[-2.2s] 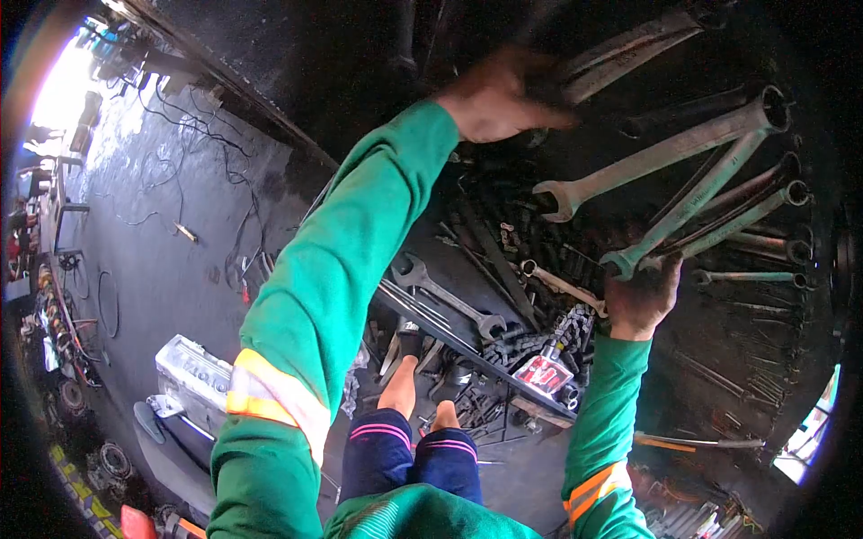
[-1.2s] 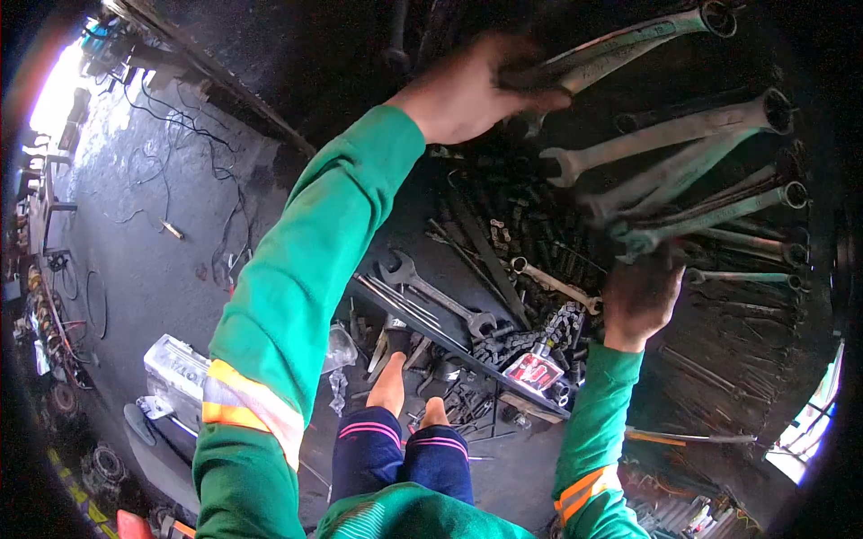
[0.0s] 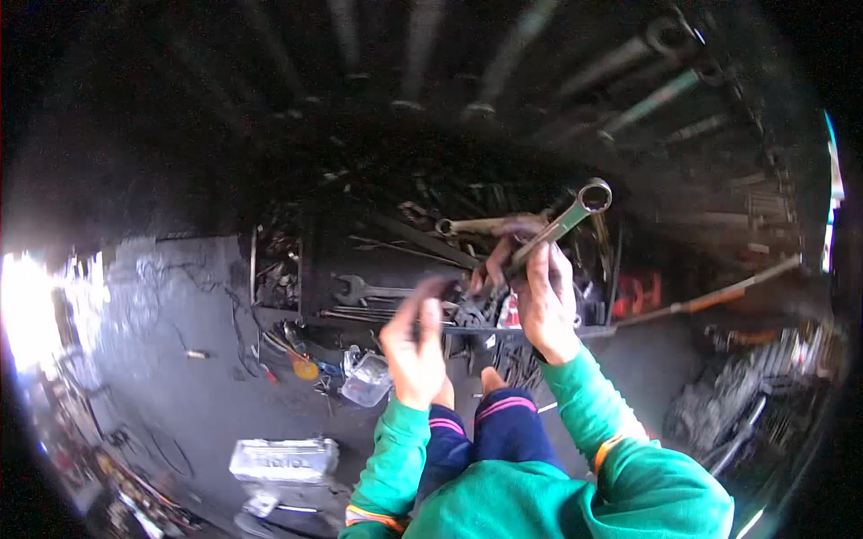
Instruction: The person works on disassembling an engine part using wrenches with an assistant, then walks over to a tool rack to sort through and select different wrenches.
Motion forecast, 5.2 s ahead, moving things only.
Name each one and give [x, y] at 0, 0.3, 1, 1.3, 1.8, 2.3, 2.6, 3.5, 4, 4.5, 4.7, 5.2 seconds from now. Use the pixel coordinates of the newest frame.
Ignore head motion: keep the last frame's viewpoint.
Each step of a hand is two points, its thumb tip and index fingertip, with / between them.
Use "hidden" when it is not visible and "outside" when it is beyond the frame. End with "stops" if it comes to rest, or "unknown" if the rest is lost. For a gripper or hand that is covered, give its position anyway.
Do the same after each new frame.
steel combination wrench: [550, 234] [586, 238] [621, 287] [619, 296] [621, 303] [613, 304] [609, 305] [609, 294] [614, 288] [601, 293] [581, 303] [539, 296]
thick-ringed combination wrench: [488, 38] [537, 52] [635, 180] [644, 181] [653, 189] [644, 184] [641, 181] [584, 111] [587, 115] [545, 276] [534, 319] [530, 309]
steel combination wrench: [498, 45] [545, 58] [649, 182] [658, 181] [664, 186] [657, 177] [651, 172] [585, 116] [624, 70] stops
left hand: [439, 300]/[444, 287] [566, 164]/[532, 102] [631, 272]/[614, 204] [634, 285]/[614, 213] [641, 294]/[628, 215] [608, 284]/[599, 219] [603, 275]/[594, 217] [587, 207]/[566, 173] [577, 189]/[580, 161] [549, 309]/[551, 306] [537, 346]/[534, 332] [536, 333]/[534, 323]
right hand: [541, 244]/[514, 236] [589, 248]/[560, 242] [621, 299]/[600, 296] [619, 306]/[597, 304] [622, 314]/[599, 309] [616, 314]/[595, 309] [607, 317]/[591, 309] [604, 309]/[591, 303] [608, 299]/[595, 293] [607, 292]/[592, 291] [584, 305]/[571, 296] [651, 190]/[650, 163]

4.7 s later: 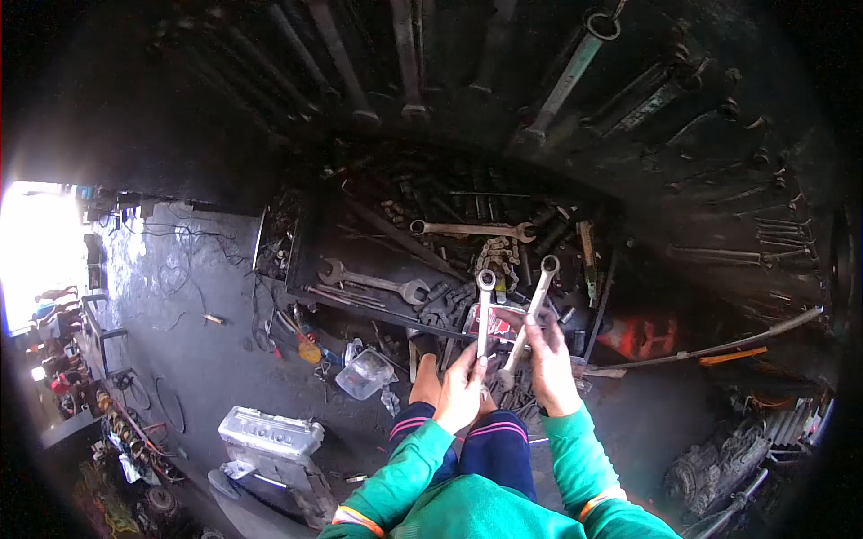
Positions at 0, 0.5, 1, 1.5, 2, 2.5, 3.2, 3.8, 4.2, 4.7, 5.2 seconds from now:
steel combination wrench: [530, 318] [499, 307] [491, 305] [491, 306] [480, 304] [484, 301] [482, 300] [482, 301] [483, 301] [483, 305] [473, 312]
thick-ringed combination wrench: [483, 326] [482, 316] [482, 312] [481, 312] [475, 311] [478, 309] [476, 307] [477, 308] [478, 308] [477, 311] [469, 316]
dark combination wrench: [650, 105] [650, 105] [648, 187] [651, 179] [647, 140] [642, 109] [642, 109] [642, 109] [642, 109] [642, 109] hidden
large grey combination wrench: [568, 81] [568, 81] [568, 81] [568, 81] [568, 81] [568, 81] [568, 81] [557, 99] [566, 121] [566, 121] hidden
long stamped combination wrench: hidden hidden hidden hidden hidden hidden hidden [567, 114] [601, 147] [602, 152] [552, 108]
left hand: [484, 356]/[488, 342] [487, 343]/[492, 334] [484, 343]/[489, 336] [484, 342]/[489, 336] [477, 338]/[481, 332] [483, 342]/[483, 335] [477, 338]/[475, 331] [481, 338]/[481, 333] [483, 338]/[484, 332] [482, 338]/[484, 332] [459, 337]/[468, 348]
right hand: [530, 319]/[524, 309] [591, 191]/[602, 166] [591, 266]/[595, 216] [596, 274]/[601, 217] unknown

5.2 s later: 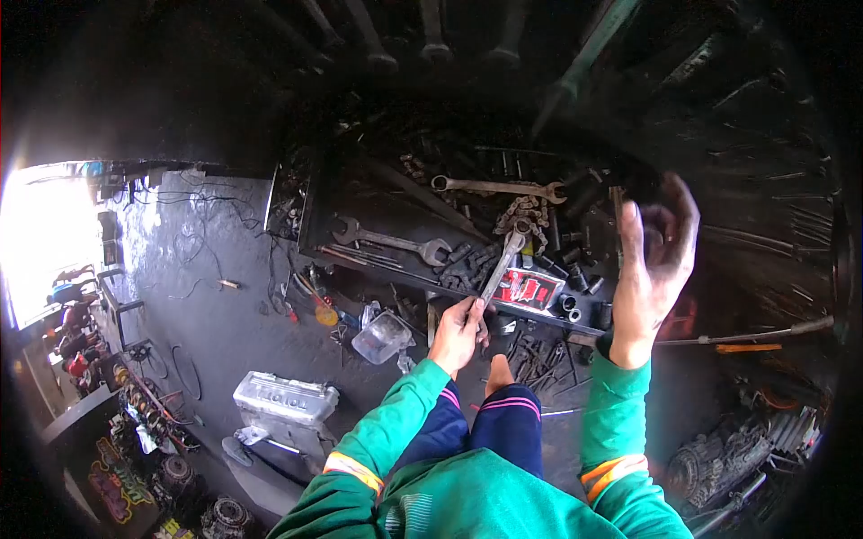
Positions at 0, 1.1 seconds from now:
steel combination wrench: [498, 276] [422, 310]
thick-ringed combination wrench: [494, 280] [418, 316]
left hand: [482, 303]/[490, 315] [407, 336]/[417, 345]
right hand: [626, 209]/[661, 181] [507, 197]/[515, 180]

